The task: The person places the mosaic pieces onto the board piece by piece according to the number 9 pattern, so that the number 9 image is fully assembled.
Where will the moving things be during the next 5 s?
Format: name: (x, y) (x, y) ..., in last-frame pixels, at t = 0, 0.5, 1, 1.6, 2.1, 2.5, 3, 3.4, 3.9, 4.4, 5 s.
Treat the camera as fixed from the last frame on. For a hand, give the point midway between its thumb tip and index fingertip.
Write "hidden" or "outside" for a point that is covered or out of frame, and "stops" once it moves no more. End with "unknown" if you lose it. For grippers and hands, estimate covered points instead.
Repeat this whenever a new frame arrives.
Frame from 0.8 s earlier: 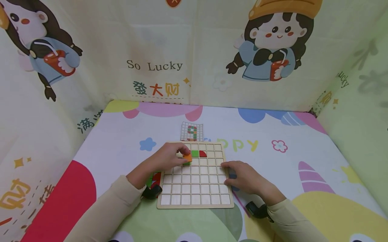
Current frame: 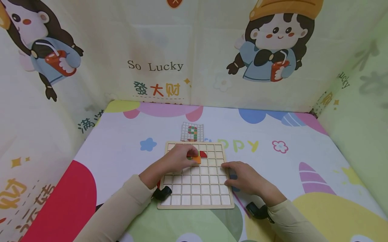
orange square tile: (197, 160) (201, 160) (203, 161) stops
left hand: (197, 161) (202, 162) (204, 163) (203, 163) (204, 164) (204, 163) (205, 163) (205, 163) (204, 164) (206, 164) (205, 158)

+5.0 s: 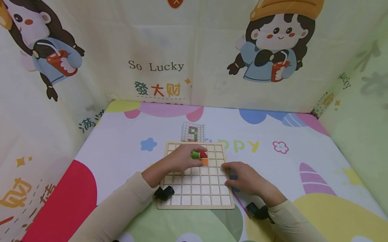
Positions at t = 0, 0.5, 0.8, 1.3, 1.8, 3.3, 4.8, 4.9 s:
left hand: (205, 158) (192, 157) (182, 157) (169, 159) (161, 160) (158, 166) stops

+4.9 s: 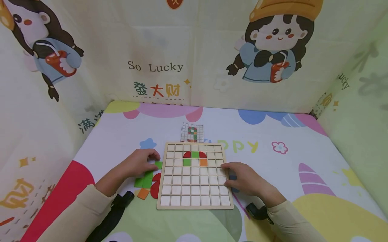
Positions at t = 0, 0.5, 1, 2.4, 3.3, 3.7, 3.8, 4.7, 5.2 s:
green square tile: (158, 165) (158, 164) (159, 164) (162, 161) (172, 162) (179, 162) (182, 162) (197, 164) (200, 165)
left hand: (157, 166) (157, 165) (157, 165) (162, 162) (173, 162) (180, 163) (182, 164) (198, 166) (201, 166)

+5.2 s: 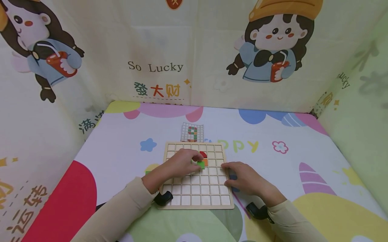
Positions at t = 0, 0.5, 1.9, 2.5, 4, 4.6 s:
left hand: (201, 166) (204, 167) (204, 172) (204, 172) (203, 166) (187, 161)

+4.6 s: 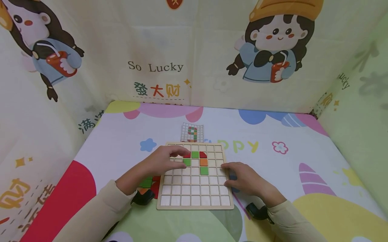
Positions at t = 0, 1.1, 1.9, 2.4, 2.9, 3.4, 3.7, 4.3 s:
left hand: (187, 161) (161, 160) (152, 165) (152, 172) stops

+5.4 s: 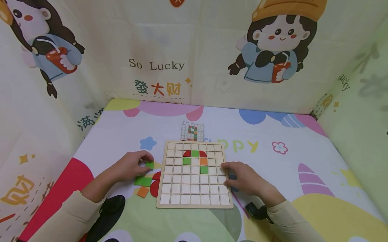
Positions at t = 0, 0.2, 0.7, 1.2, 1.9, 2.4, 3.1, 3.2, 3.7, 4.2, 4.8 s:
green square tile: (150, 165) (151, 165) (162, 163) (170, 162) (181, 163) (188, 164) (195, 166) (195, 166) (196, 167) stops
left hand: (150, 168) (152, 167) (162, 165) (171, 163) (182, 164) (189, 165) (197, 166) (197, 167) stops

